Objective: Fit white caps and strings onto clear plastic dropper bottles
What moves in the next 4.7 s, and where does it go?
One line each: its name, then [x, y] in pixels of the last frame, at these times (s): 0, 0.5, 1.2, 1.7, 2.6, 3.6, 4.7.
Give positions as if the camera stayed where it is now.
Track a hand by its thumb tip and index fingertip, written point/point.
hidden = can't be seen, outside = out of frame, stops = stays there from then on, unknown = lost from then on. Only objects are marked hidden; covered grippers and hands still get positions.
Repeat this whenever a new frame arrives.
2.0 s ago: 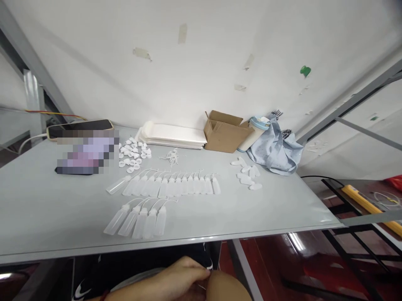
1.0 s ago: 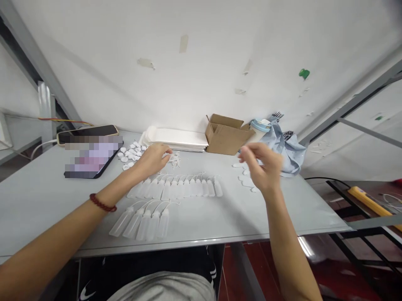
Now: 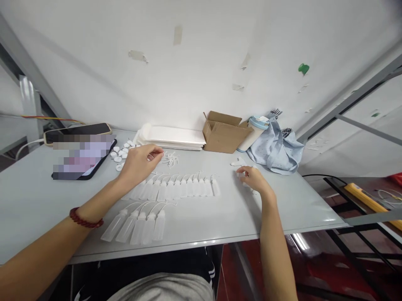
clear plastic dropper bottle: [242, 175] [194, 152] [181, 162] [179, 162] [183, 165] [194, 158] [180, 166]
left hand: [163, 154]/[164, 156] [169, 155]/[170, 154] [171, 157]/[171, 156] [175, 159]/[175, 155] [179, 162]/[179, 160] [171, 169]/[175, 170] [178, 162]/[178, 162]
right hand: [242, 178]/[237, 174] [196, 156]/[197, 145] [181, 167]/[185, 161] [182, 169]/[184, 166] [180, 172]/[178, 159] [191, 161]/[191, 154] [180, 172]/[178, 165]

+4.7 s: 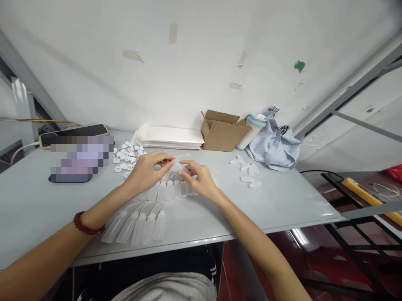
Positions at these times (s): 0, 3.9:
clear plastic dropper bottle: [179, 166] [169, 226]
white nozzle cap with string: [176, 160] [170, 212]
left hand: [177, 162]/[177, 162] [166, 154]/[168, 156]
right hand: [179, 172]/[177, 165] [251, 145]/[241, 132]

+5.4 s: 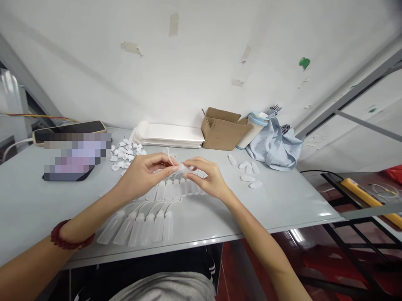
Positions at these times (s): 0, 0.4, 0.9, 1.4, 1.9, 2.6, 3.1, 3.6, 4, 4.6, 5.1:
clear plastic dropper bottle: [183, 169] [184, 168] [180, 170] [182, 170] [185, 170] [183, 220] [177, 229] [178, 226] stops
clear plastic dropper bottle: [232, 160] [232, 160] [232, 160] [232, 160] [232, 160] [232, 160] [232, 160] [232, 156] [231, 155] [231, 153] [186, 166]
white nozzle cap with string: [175, 166] [176, 166] [175, 165] [178, 165] [187, 161] hidden hidden [177, 211] stops
white nozzle cap with string: hidden hidden hidden hidden hidden hidden hidden hidden hidden [165, 150] [180, 162]
left hand: [180, 167]/[178, 169] [180, 168]/[178, 169] [181, 170]/[182, 168] [181, 166]/[182, 167] [182, 179]/[189, 164] [177, 224]/[189, 212] [174, 236]/[183, 221] [169, 176]/[170, 169] [167, 162]/[169, 164] [168, 156]/[170, 158] [184, 165]/[180, 163]
right hand: [184, 175]/[180, 167] [187, 171]/[180, 164] [185, 175]/[178, 165] [180, 178]/[180, 167] [181, 171]/[189, 161] [201, 154]/[200, 157] [199, 156]/[199, 158] [214, 151]/[214, 154] [235, 156]/[231, 152] [227, 160]/[224, 152] [186, 174]/[184, 162]

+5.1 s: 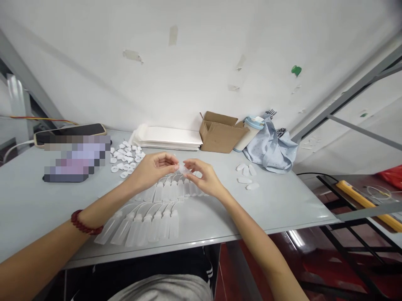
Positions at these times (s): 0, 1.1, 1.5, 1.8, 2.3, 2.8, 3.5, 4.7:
clear plastic dropper bottle: [183, 168] [180, 173] [180, 169] [181, 174] [185, 211] [180, 229] [182, 225] [182, 225]
clear plastic dropper bottle: [241, 167] [241, 167] [241, 167] [241, 167] [241, 167] [241, 167] hidden [225, 162]
white nozzle cap with string: [178, 165] [177, 167] [174, 164] [184, 165] hidden hidden [182, 212] [182, 212]
left hand: [181, 167]/[177, 165] [180, 173]/[179, 164] [177, 166]/[178, 157] [185, 182]/[188, 169] [185, 220]/[195, 201] [181, 236]/[184, 223] [159, 156]/[166, 155] [176, 166]/[175, 170]
right hand: [183, 176]/[181, 164] [180, 179]/[178, 169] [181, 176]/[184, 168] [180, 174]/[187, 168] [215, 149]/[209, 158] [217, 149]/[213, 158] [244, 163]/[238, 156] [225, 163]/[222, 159]

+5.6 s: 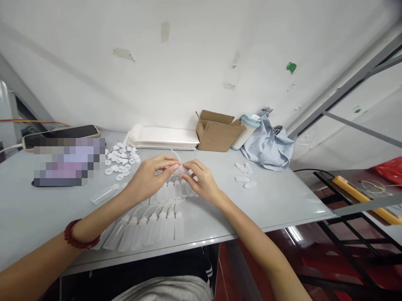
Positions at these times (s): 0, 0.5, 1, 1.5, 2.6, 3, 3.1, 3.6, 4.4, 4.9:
clear plastic dropper bottle: [180, 171] [183, 168] [185, 172] [186, 172] [189, 215] [186, 230] [187, 230] [187, 226] stops
clear plastic dropper bottle: [241, 168] [241, 168] [241, 168] [241, 168] [241, 168] [241, 168] [241, 168] [241, 168] [233, 165] [230, 163]
white nozzle cap with string: [179, 163] [183, 161] [185, 162] [188, 161] hidden hidden hidden [186, 213] stops
left hand: [180, 166]/[182, 167] [175, 170]/[185, 166] [177, 177]/[187, 169] [186, 183]/[189, 160] [191, 221]/[198, 205] [193, 239]/[189, 224] [192, 239]/[188, 224] [183, 197]/[183, 192] [148, 166]/[162, 164] [155, 154]/[162, 155]
right hand: [180, 175]/[178, 169] [179, 175]/[181, 161] [183, 168]/[183, 164] [190, 166]/[183, 165] [198, 180]/[192, 177] [203, 166]/[201, 166] [203, 166]/[200, 167] [212, 162]/[207, 163] [241, 169]/[238, 164] [228, 165]/[224, 161]

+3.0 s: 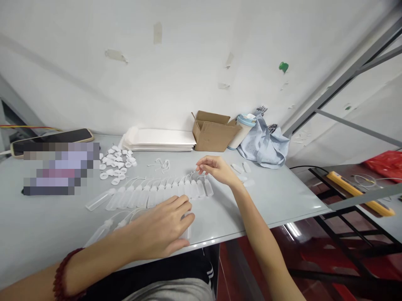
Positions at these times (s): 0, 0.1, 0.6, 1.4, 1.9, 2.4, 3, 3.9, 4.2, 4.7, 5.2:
clear plastic dropper bottle: [237, 168] [237, 168] [237, 168] [230, 165] [227, 163] [181, 169] [181, 173] [178, 171] [181, 174] [182, 184] [198, 227]
white nozzle cap with string: hidden hidden hidden hidden [156, 153] [175, 169] [176, 171] [175, 168] [181, 164] [183, 170] [188, 189]
left hand: [192, 241]/[188, 226] [191, 241]/[187, 226] [181, 199]/[181, 194] [145, 169]/[159, 166] [151, 157]/[159, 157] [176, 170]/[178, 171] [177, 171]/[177, 173] [178, 175]/[176, 173] [178, 175]/[181, 166] [183, 189]/[190, 175] [200, 236]/[203, 221]
right hand: [200, 166]/[198, 167] [201, 167]/[198, 168] [209, 163]/[204, 163] [239, 168]/[235, 163] [226, 164]/[221, 161] [185, 174]/[180, 167] [182, 177]/[177, 171] [179, 177]/[176, 169] [184, 171]/[179, 165] [186, 179]/[179, 176] [213, 161]/[206, 158]

